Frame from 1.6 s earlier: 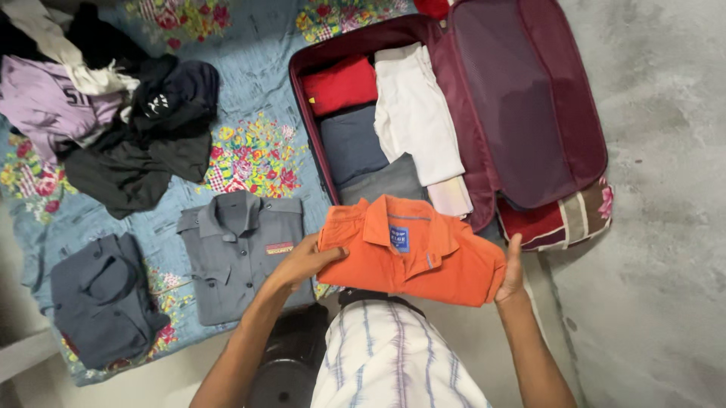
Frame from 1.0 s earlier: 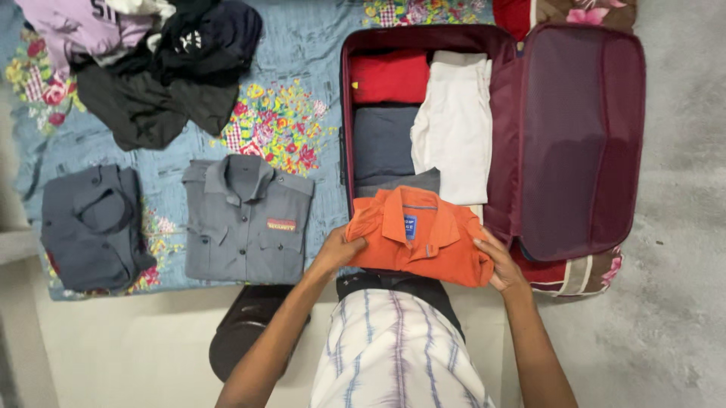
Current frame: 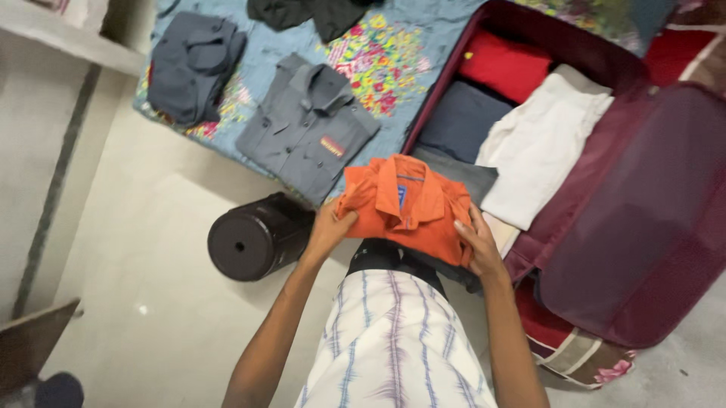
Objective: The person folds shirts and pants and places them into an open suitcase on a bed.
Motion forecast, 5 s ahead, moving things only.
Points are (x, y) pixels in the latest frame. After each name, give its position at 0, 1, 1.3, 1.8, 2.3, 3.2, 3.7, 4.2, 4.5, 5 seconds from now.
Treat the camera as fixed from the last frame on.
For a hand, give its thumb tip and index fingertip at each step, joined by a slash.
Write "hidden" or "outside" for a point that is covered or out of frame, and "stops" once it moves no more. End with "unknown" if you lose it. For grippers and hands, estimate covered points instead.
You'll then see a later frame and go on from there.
orange collared shirt: (406, 211) (303, 175) (300, 155) (378, 79) (389, 70) (373, 73) stops
dark grey uniform shirt with yellow badge: (193, 68) (193, 68) (193, 68) (193, 68) (193, 68) (193, 68) (193, 68) (196, 105) (184, 94) (170, 79)
left hand: (354, 214)/(355, 196) (282, 180)/(279, 168) (277, 165)/(274, 150) (348, 79)/(346, 63) (346, 81)/(331, 69) (219, 144)/(241, 150) (213, 142)/(244, 148) (202, 145)/(228, 158) (166, 120)/(175, 130) (125, 59)/(133, 71)
right hand: (457, 224)/(460, 198) (328, 165)/(334, 157) (331, 150)/(338, 142) (407, 83)/(417, 81) (422, 87)/(439, 88) (317, 119)/(330, 111) (231, 108)/(247, 111) (218, 88)/(230, 102) (218, 74)/(227, 94) (218, 50)/(217, 60)

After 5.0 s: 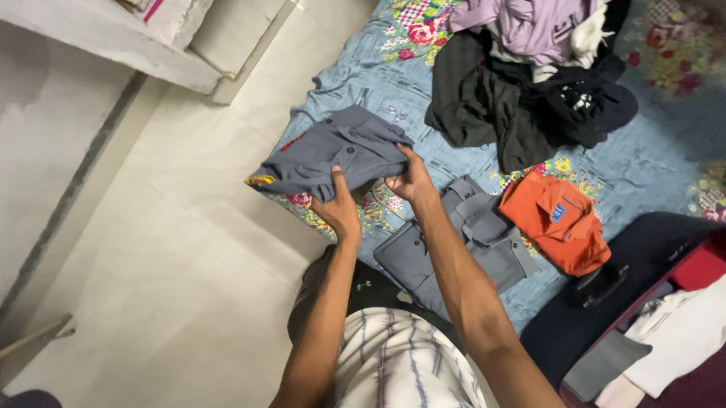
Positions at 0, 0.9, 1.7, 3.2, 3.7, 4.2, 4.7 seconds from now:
dark grey uniform shirt with yellow badge: (335, 155) (470, 254) (452, 263) stops
olive green drawstring shorts: hidden (332, 153) (332, 153) (356, 166) (436, 300) outside outside
left hand: (336, 168)/(328, 169) (464, 244)/(439, 233) (401, 254)/(385, 254) (347, 168)/(344, 156) (424, 311)/(427, 284) outside/(495, 394) outside
right hand: (400, 142)/(389, 148) (511, 298)/(507, 287) (436, 307)/(417, 302) (422, 253)/(412, 249) (455, 325)/(446, 301) outside/(491, 400) outside

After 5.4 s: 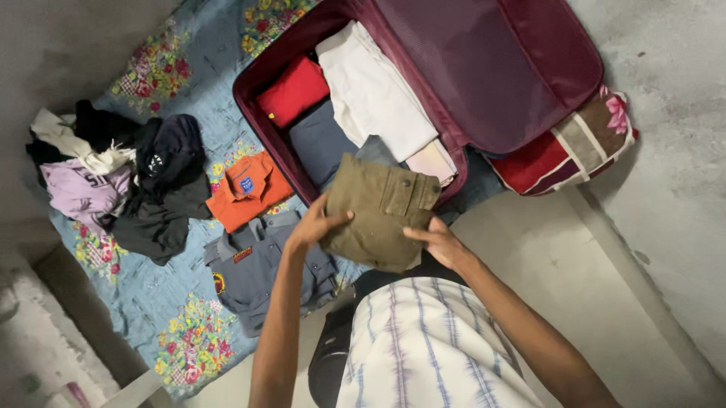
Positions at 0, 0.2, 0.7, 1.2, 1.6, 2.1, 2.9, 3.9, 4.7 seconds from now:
olive green drawstring shorts: (379, 213) (389, 188) (418, 166) (417, 169) (399, 156) (327, 141) (309, 137) (315, 134) (315, 134)
left hand: (351, 216)/(346, 190) (363, 185)/(361, 165) (400, 153)/(399, 136) (402, 156)/(400, 144) (374, 155)/(369, 142) (315, 157)/(297, 155) (315, 139)/(297, 129) (338, 163)/(317, 147) (360, 207)/(360, 207)
right hand: (408, 232)/(402, 209) (411, 202)/(406, 194) (428, 180)/(426, 180) (435, 185)/(441, 193) (420, 164)/(438, 162) (343, 125)/(355, 111) (314, 130)/(309, 107) (352, 144)/(348, 122) (407, 186)/(410, 174)

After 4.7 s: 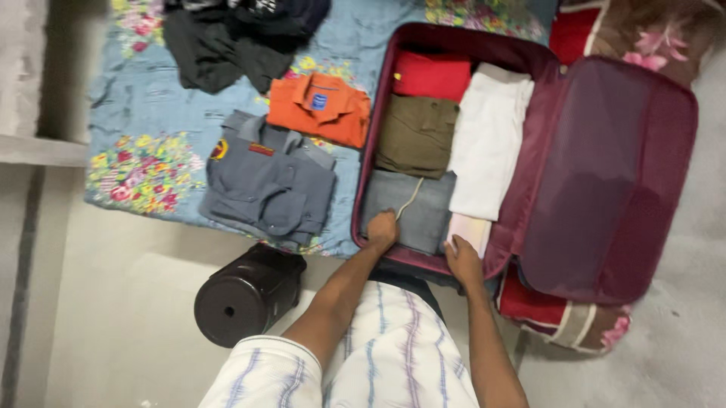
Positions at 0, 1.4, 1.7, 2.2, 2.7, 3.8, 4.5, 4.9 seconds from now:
orange collared shirt: (319, 109) (319, 109) (319, 109) (319, 109) (319, 109) (325, 123) (310, 137) (292, 161)
left hand: (391, 218)/(390, 217) (325, 229)/(326, 222) (285, 210)/(286, 204) (253, 181)/(254, 176) (247, 166)/(248, 163) (286, 125)/(287, 136) (260, 117)/(261, 118) (245, 127)/(246, 123)
right hand: (446, 242)/(454, 235) (448, 246)/(455, 238) (432, 235)/(440, 229) (383, 227)/(391, 223) (370, 215)/(377, 212) (357, 146)/(363, 153) (341, 156)/(341, 159) (318, 197)/(320, 200)

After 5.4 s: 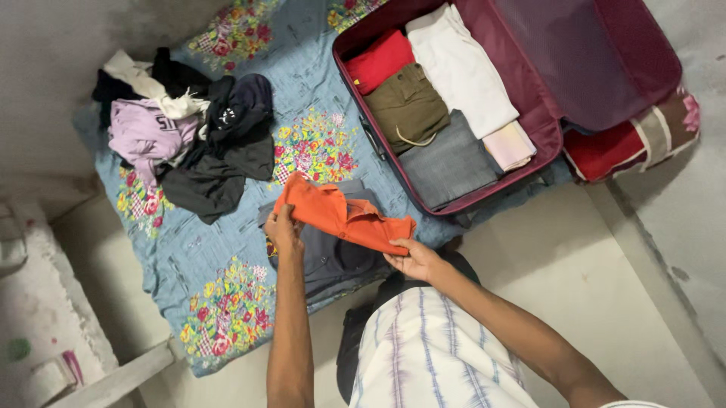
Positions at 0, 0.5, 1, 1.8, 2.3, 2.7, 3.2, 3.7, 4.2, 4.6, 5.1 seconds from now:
orange collared shirt: (343, 218) (391, 202) (449, 155) (447, 67) (428, 104) (433, 97) (437, 87) (438, 89) (440, 77) (435, 84) (435, 84)
left hand: (290, 204)/(286, 206) (325, 185)/(320, 184) (389, 116)/(388, 115) (404, 35)/(404, 34) (396, 76)/(391, 80) (416, 66)/(410, 64) (413, 55)/(412, 48) (415, 52)/(412, 48) (445, 65)/(431, 40) (442, 67)/(426, 41) (491, 123)/(473, 104)
right hand: (393, 241)/(391, 239) (451, 237)/(443, 232) (500, 205)/(490, 199) (480, 101)/(478, 99) (449, 138)/(451, 143) (457, 116)/(462, 115) (459, 112)/(475, 108) (458, 115)/(468, 114) (448, 102)/(463, 77) (457, 107)/(471, 83) (498, 138)/(502, 115)

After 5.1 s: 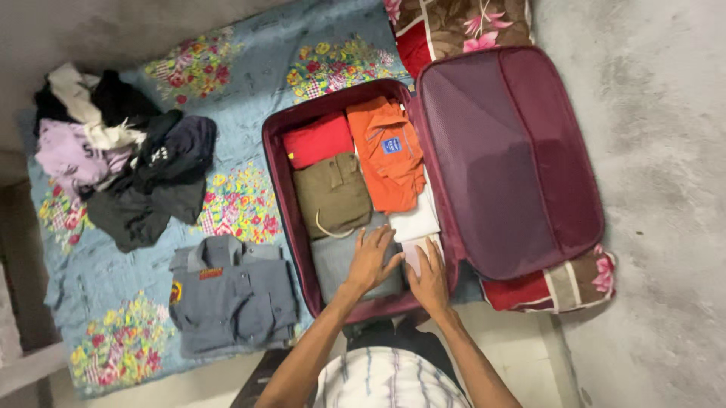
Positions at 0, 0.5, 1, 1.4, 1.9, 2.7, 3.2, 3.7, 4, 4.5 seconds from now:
dark grey uniform shirt with yellow badge: (233, 304) (233, 304) (233, 304) (233, 304) (233, 304) (233, 304) (230, 328) (227, 333) (212, 345) (185, 381)
left hand: (402, 255)/(392, 228) (415, 324)/(401, 299) (364, 374)/(350, 352) (280, 384)/(269, 362) (203, 375)/(196, 358) (185, 330)/(169, 311) (208, 319)/(203, 294) (194, 326)/(196, 318) (170, 353)/(171, 336) (120, 401)/(121, 381)
right hand: (410, 266)/(418, 245) (414, 324)/(413, 305) (368, 359)/(360, 341) (286, 377)/(280, 357) (225, 370)/(231, 346) (261, 318)/(265, 297) (263, 310)/(259, 286) (267, 311)/(266, 299) (258, 325)/(257, 313) (241, 368)/(244, 355)

